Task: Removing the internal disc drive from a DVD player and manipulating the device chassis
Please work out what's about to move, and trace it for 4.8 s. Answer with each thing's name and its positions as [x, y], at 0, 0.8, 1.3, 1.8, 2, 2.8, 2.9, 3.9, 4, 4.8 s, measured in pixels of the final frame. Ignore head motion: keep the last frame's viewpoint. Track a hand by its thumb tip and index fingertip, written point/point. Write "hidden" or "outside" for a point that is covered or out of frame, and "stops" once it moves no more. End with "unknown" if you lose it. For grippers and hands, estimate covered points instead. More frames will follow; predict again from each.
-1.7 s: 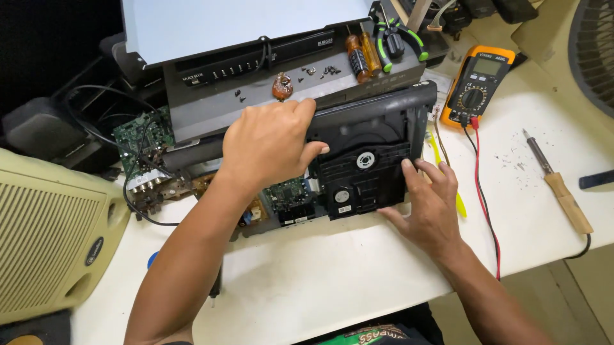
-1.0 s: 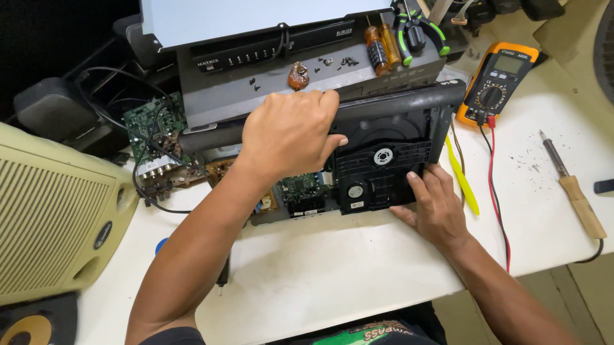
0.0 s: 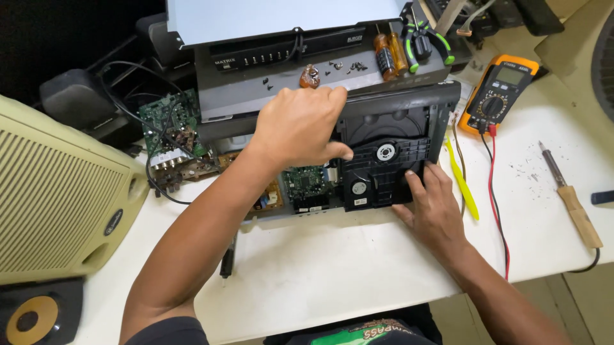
DVD player chassis: [321, 161] [321, 161] [319, 158] [321, 160] [322, 163] [325, 169] [328, 174] [343, 202] stops
black disc drive mechanism: [384, 161] [383, 164] [380, 163] [382, 165] [383, 169] [382, 174] [383, 175] [390, 192] stops
left hand: [347, 156]/[331, 108] [341, 169]/[339, 97] [339, 166]/[333, 97] [337, 169]/[336, 99] [334, 173]/[340, 100] [268, 147]/[271, 111] [268, 150]/[271, 115] [297, 172]/[290, 161] stops
right hand: [389, 203]/[407, 170] [396, 142]/[432, 119] [389, 146]/[432, 117] [396, 151]/[438, 116] [397, 156]/[440, 122] [393, 152]/[432, 123] [391, 155]/[429, 125] [353, 212]/[386, 165] [347, 221]/[378, 165] [353, 213]/[370, 169]

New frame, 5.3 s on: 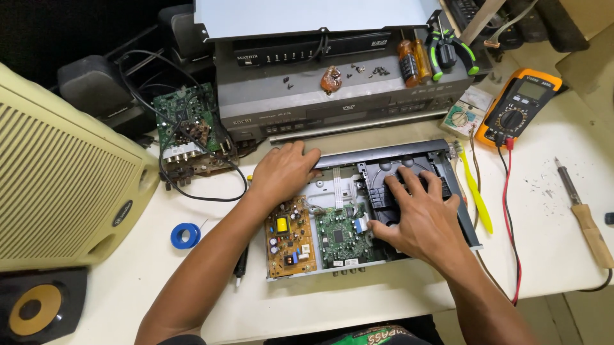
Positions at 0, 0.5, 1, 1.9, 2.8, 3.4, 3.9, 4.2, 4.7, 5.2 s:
black disc drive mechanism: [408, 203] [406, 203] [403, 207] [399, 200] [400, 200] [397, 204] [392, 210] [392, 212] [392, 213] [415, 222]
left hand: [315, 174]/[312, 161] [314, 175]/[310, 161] [313, 176]/[311, 158] [351, 157]/[352, 153] [354, 159]/[353, 150] [352, 160]/[357, 149] [352, 158]/[353, 155] [361, 171]/[357, 156] [360, 168]/[356, 156] [362, 172]/[352, 160]
right hand: [370, 223]/[386, 181] [366, 219]/[386, 181] [381, 220]/[385, 180] [403, 260]/[400, 197] [413, 253]/[418, 214] [411, 256]/[410, 226] [419, 258]/[438, 214] [426, 209]/[440, 178] [423, 212]/[433, 182] [446, 216]/[446, 183]

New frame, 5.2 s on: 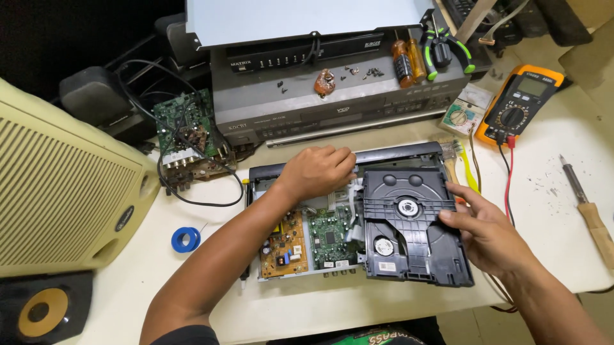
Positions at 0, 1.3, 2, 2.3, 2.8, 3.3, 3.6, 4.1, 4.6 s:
DVD player chassis: [350, 211] [354, 215] [354, 215] [353, 211] [354, 210] [354, 211] [355, 210] [356, 214] [362, 222]
black disc drive mechanism: [411, 224] outside [299, 8] stops
black desoldering pump: [246, 273] [246, 273] [246, 273] [246, 273] [231, 253] hidden hidden hidden [163, 275]
left hand: [357, 174]/[346, 162] [278, 154]/[279, 138] [235, 194]/[247, 160] [242, 193]/[247, 164] [243, 204]/[247, 164] [235, 196]/[245, 165] [240, 192]/[243, 157] [239, 188]/[226, 160] [243, 207]/[228, 173]
right hand: [441, 218]/[443, 184] outside [392, 163]/[393, 140] [393, 162]/[391, 149] [391, 161]/[391, 149] [388, 162]/[390, 148] [392, 158]/[396, 147] [398, 151]/[395, 142] [401, 152]/[394, 146]

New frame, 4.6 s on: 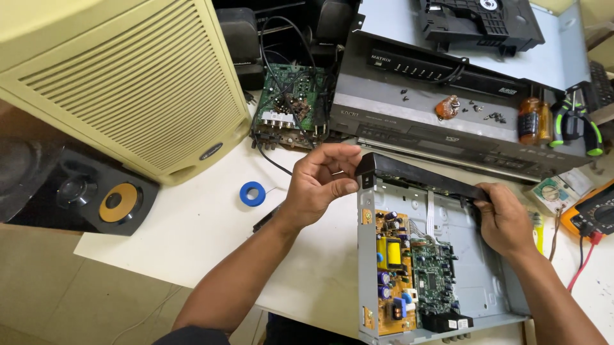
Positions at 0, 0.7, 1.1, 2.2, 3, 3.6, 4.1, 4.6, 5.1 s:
DVD player chassis: [436, 249] [442, 261] [422, 240] [411, 229] [417, 235] [415, 235] [416, 235] [417, 234] [425, 230]
left hand: [357, 188]/[355, 152] [365, 201]/[365, 161] [339, 179]/[356, 145] [317, 172]/[333, 141] [324, 171]/[346, 148] [320, 174]/[337, 145] [322, 174]/[338, 144] [325, 176]/[334, 144] [327, 172]/[331, 140]
right hand: [483, 200]/[477, 192] [482, 200]/[477, 191] [475, 199]/[476, 189] [526, 210]/[523, 198] [524, 229]/[525, 201] [521, 232]/[523, 201] [524, 234]/[523, 201] [528, 237]/[528, 203] [552, 233]/[552, 205]

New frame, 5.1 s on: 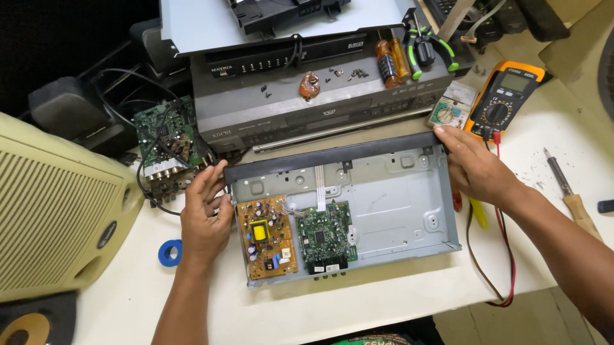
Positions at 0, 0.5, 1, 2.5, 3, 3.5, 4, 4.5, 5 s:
DVD player chassis: [342, 209] [343, 209] [338, 208] [338, 208] [338, 209] [341, 206] [352, 212] [351, 193] [334, 139]
left hand: [228, 199]/[212, 168] [226, 197]/[201, 165] [233, 192]/[213, 166] [229, 196]/[209, 173] [228, 197]/[209, 173] [229, 194]/[216, 170] [242, 210]/[216, 164] [229, 209]/[227, 205] [207, 203]/[226, 179]
right hand: [454, 154]/[439, 131] [460, 153]/[449, 125] [425, 150]/[429, 118] [391, 167]/[395, 158] [433, 151]/[449, 139] [439, 150]/[435, 138] [441, 155]/[427, 135] [474, 159]/[437, 177] [448, 146]/[416, 165]

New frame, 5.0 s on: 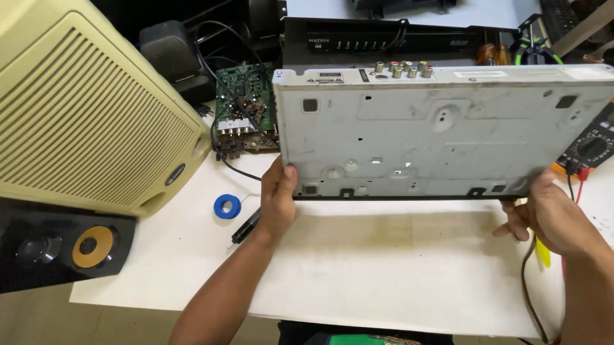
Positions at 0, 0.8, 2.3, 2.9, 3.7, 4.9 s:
DVD player chassis: [422, 134] [403, 135] [403, 145] stops
left hand: [290, 166]/[307, 148] [277, 156]/[298, 152] [308, 165]/[315, 160] [311, 160]/[314, 159] [353, 206]/[361, 181] [342, 196]/[356, 185]
right hand: [544, 169]/[492, 182] [495, 210]/[496, 188] [456, 205]/[466, 184] [453, 198]/[460, 188] [451, 201]/[459, 186] [447, 206]/[460, 187]

